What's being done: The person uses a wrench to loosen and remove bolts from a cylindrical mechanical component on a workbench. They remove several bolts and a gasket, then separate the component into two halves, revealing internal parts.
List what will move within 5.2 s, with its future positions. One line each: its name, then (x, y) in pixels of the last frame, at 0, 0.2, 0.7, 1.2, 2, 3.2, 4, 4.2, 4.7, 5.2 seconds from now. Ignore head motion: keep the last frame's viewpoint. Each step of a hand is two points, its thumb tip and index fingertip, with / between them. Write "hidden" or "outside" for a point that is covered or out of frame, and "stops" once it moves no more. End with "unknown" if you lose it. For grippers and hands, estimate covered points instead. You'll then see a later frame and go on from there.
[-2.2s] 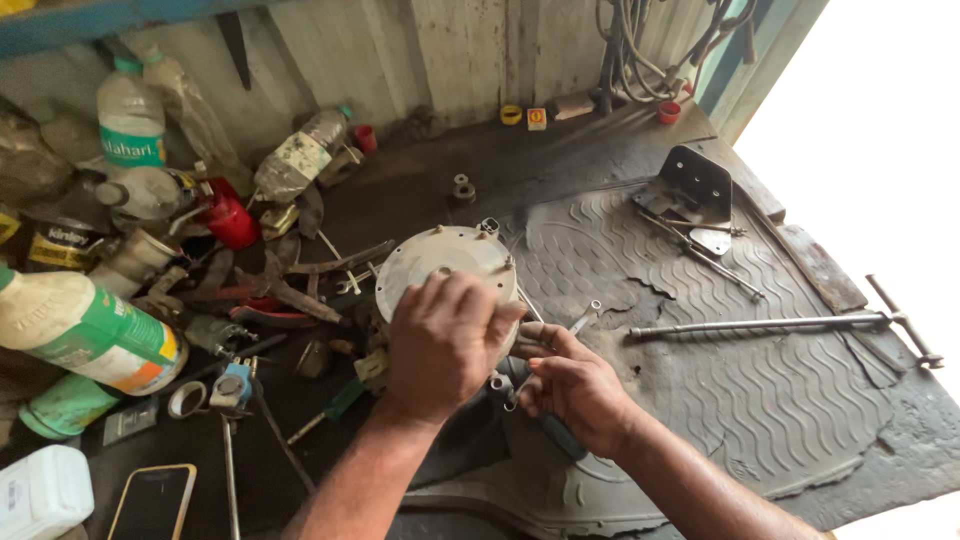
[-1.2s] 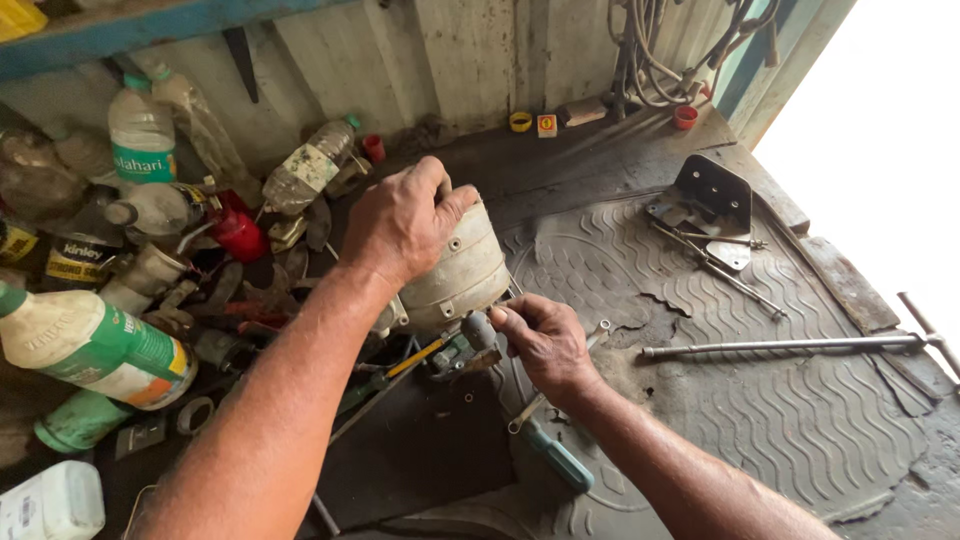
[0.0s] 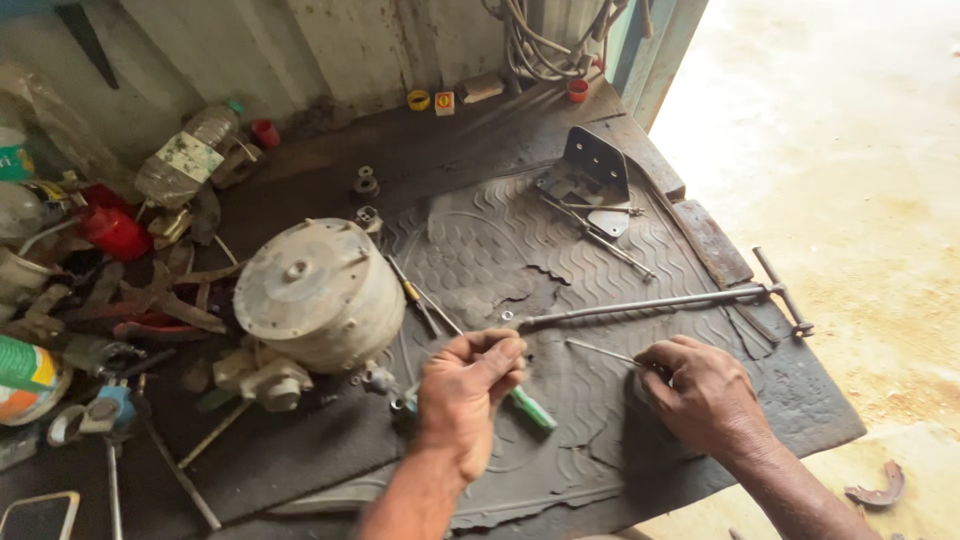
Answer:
silver ring wrench: (451, 372) (451, 372) (451, 372) (451, 372) (451, 372) (451, 372) (635, 322) (659, 337) (655, 317) (669, 292)
blue-handled screwdriver: (452, 434) (452, 434) (452, 434) (452, 434) (452, 434) (452, 434) (449, 316) (438, 307) (431, 298) (470, 338)
long green-handled screwdriver: (518, 396) (518, 396) (518, 396) (518, 396) (518, 396) (518, 396) (664, 297) (686, 314) (677, 286) (688, 268)
T-handle socket wrench: (648, 306) (648, 306) (648, 306) (648, 306) (648, 306) (648, 306) (648, 306) (648, 306) (648, 306) (646, 246)
long thin bolt: (603, 353) (644, 341) (639, 330) (629, 327) (615, 320) (599, 218) (599, 218) (599, 218) (599, 218) hidden
small yellow and black screwdriver: (414, 297) (414, 297) (414, 297) (414, 297) (414, 297) (414, 297) (415, 296) (416, 292) (419, 280) (467, 307)
left hand: (509, 344)/(509, 337) (559, 336)/(558, 329) (594, 323)/(586, 312) (592, 328)/(580, 317) (595, 311)/(583, 291) (478, 394)/(429, 379) (463, 307)/(427, 323) (445, 306)/(421, 322) (436, 310)/(424, 314) (487, 332)/(473, 350)
right hand: (645, 367)/(643, 358) (692, 359)/(690, 355) (699, 338)/(694, 334) (686, 327)/(688, 324) (646, 315)/(662, 331) (538, 357)/(528, 306) (684, 324)/(689, 308) (703, 347)/(712, 337) (708, 320)/(692, 290) (715, 299)/(728, 298)

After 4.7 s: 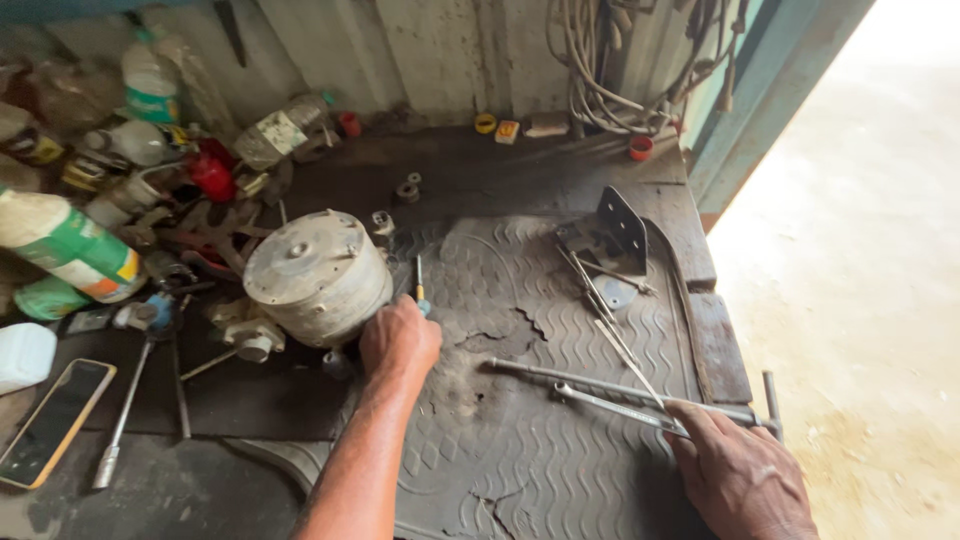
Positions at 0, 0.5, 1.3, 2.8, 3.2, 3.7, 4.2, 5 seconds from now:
grey cylindrical metal component: (318, 279) (318, 279) (318, 279) (411, 370) (396, 373) (391, 374) (424, 379) (436, 385)
silver ring wrench: (630, 413) (653, 393) (652, 334) (561, 450) (472, 440) (520, 440) (620, 413) (542, 469)
blue-handled screwdriver: (423, 309) (437, 358) (627, 434) stops
long green-handled screwdriver: (650, 390) (671, 376) (667, 440) stops
T-handle socket wrench: (627, 393) (621, 336) (602, 354) stops
small yellow and black screwdriver: (420, 289) (449, 329) (628, 371) stops
left hand: (422, 321)/(414, 321) (452, 360)/(438, 370) (344, 302)/(335, 279) (429, 343)/(444, 310) (448, 359)/(480, 346) (443, 370)/(477, 351) (457, 373)/(481, 358) (471, 377)/(502, 358)
right hand: (677, 440)/(677, 401) (689, 421)/(710, 426) (673, 371)/(670, 385) (585, 489)/(571, 492) (485, 433)/(473, 460) (542, 473)/(545, 430) (570, 391)/(566, 364) (511, 441)/(511, 433)

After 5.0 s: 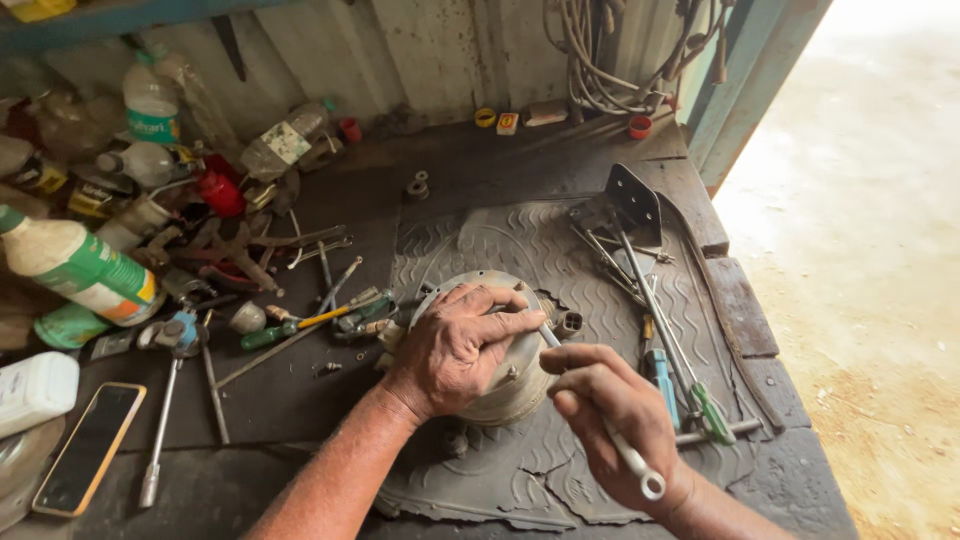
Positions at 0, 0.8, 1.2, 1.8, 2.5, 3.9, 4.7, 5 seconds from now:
grey cylindrical metal component: (483, 348) (456, 336) (453, 328) (453, 326) (455, 343) (495, 342) (527, 329) (500, 319)
silver ring wrench: (597, 408) (560, 385) (601, 289) (502, 346) (613, 356) (632, 338) (663, 375) (590, 405)
left hand: (511, 340)/(538, 318) (493, 341)/(525, 316) (491, 350)/(520, 313) (459, 424)/(481, 400) (509, 369)/(529, 319) (542, 319)/(554, 301) (558, 294)/(549, 298) (498, 263)/(487, 263)
right hand: (560, 391)/(558, 384) (570, 439)/(552, 452) (644, 201)/(636, 204) (365, 442)/(377, 401) (789, 332)/(741, 364) (686, 337)/(678, 327) (656, 374)/(628, 395) (591, 416)/(560, 399)

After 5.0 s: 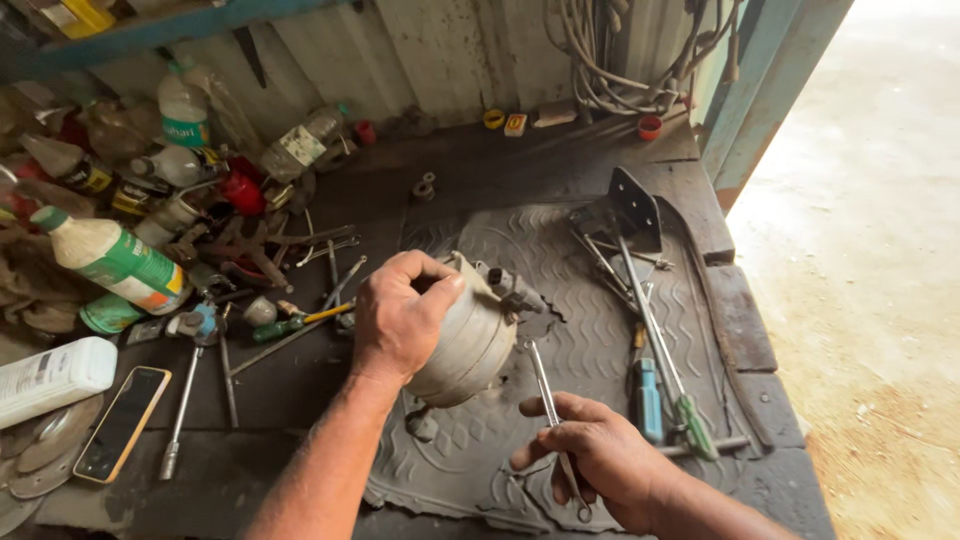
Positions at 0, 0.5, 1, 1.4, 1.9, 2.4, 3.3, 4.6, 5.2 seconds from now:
grey cylindrical metal component: (458, 333) (456, 344) (453, 343) (440, 338) (403, 350) (345, 370) (344, 372) (318, 376) (319, 375)
silver ring wrench: (554, 420) (566, 412) (534, 428) (521, 408) (497, 406) (456, 425) (436, 437) (438, 438) (422, 415)
left hand: (457, 278)/(449, 277) (463, 294)/(456, 296) (442, 295)/(433, 301) (430, 280)/(413, 284) (371, 328)/(358, 334) (289, 342)/(285, 367) (299, 338)/(290, 372) (278, 357)/(262, 359) (265, 344)/(260, 368)
right hand: (550, 432)/(527, 412) (565, 408)/(524, 401) (522, 438)/(500, 404) (514, 430)/(499, 387) (491, 444)/(476, 398) (455, 461)/(451, 404) (422, 477)/(431, 410) (418, 466)/(433, 413) (412, 462)/(427, 416)

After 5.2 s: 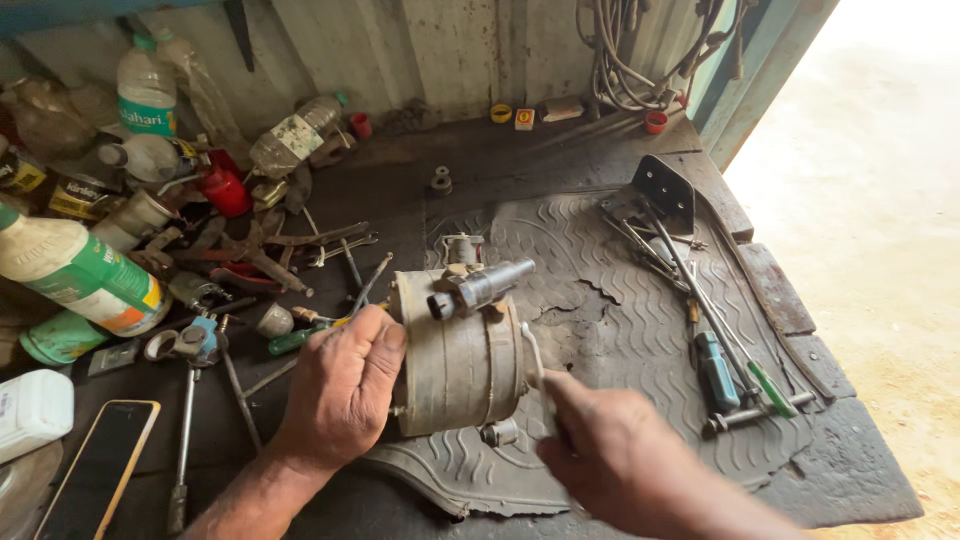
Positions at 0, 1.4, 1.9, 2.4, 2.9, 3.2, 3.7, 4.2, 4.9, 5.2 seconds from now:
grey cylindrical metal component: (458, 355) (447, 366) (450, 359) (463, 356) (470, 350) (482, 352) (463, 358) (450, 359) stops
silver ring wrench: (545, 393) (562, 417) (525, 394) (602, 416) (546, 362) (614, 400) (572, 430) (537, 371) (519, 384) (612, 408)
left hand: (398, 326)/(383, 356) (386, 359)/(369, 366) (390, 317)/(375, 358) (415, 346)/(394, 354) (419, 318)/(396, 349) (449, 340)/(424, 340) (415, 321)/(391, 345) (396, 323)/(375, 352) (392, 333)/(376, 377) (408, 346)/(381, 347)
right hand: (548, 441)/(547, 394) (582, 464)/(557, 408) (519, 417)/(519, 351) (600, 433)/(563, 402) (553, 415)/(539, 344) (606, 415)/(574, 398) (577, 459)/(562, 432) (569, 444)/(566, 409) (510, 406)/(509, 340) (581, 415)/(542, 396)

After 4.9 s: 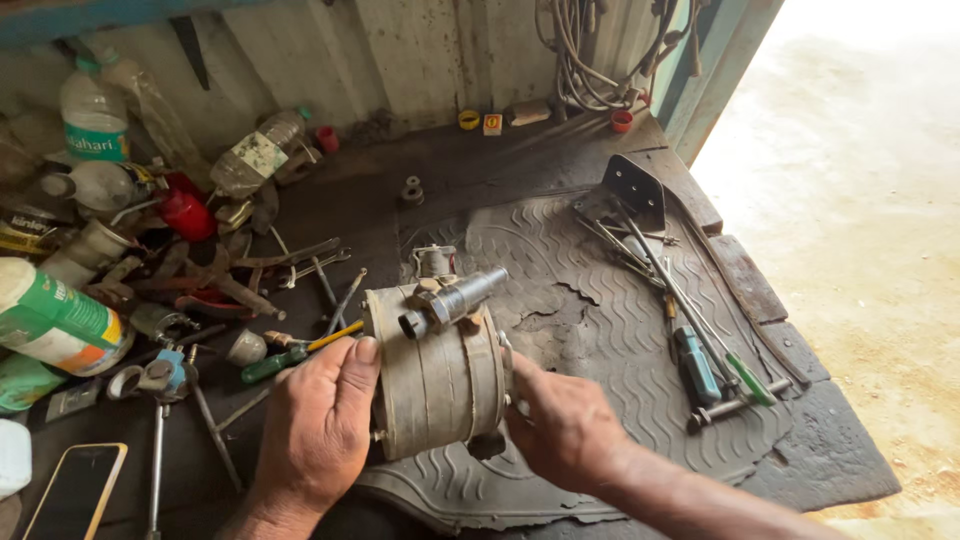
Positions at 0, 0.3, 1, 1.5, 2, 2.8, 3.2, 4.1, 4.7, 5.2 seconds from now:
grey cylindrical metal component: (438, 372) (440, 367) (448, 354) (441, 359) (451, 354) (450, 360) (453, 359) (443, 357) (460, 348) (518, 326)
silver ring wrench: (509, 382) (605, 400) (544, 352) (509, 362) (598, 400) (553, 397) (577, 382) (519, 354) (588, 419) (621, 405)
left hand: (372, 340)/(359, 387) (391, 353)/(362, 356) (397, 322)/(370, 349) (374, 320)/(366, 354) (414, 341)/(384, 349) (405, 335)/(377, 354) (408, 335)/(382, 353) (379, 319)/(372, 362) (416, 317)/(389, 338) (537, 279)/(518, 276)
right hand: (500, 405)/(496, 338) (574, 410)/(533, 393) (577, 412)/(545, 364) (514, 394)/(498, 315) (605, 413)/(562, 389) (556, 416)/(526, 376) (579, 409)/(537, 326) (533, 390)/(517, 332) (553, 366)/(523, 325) (600, 354)/(578, 325)

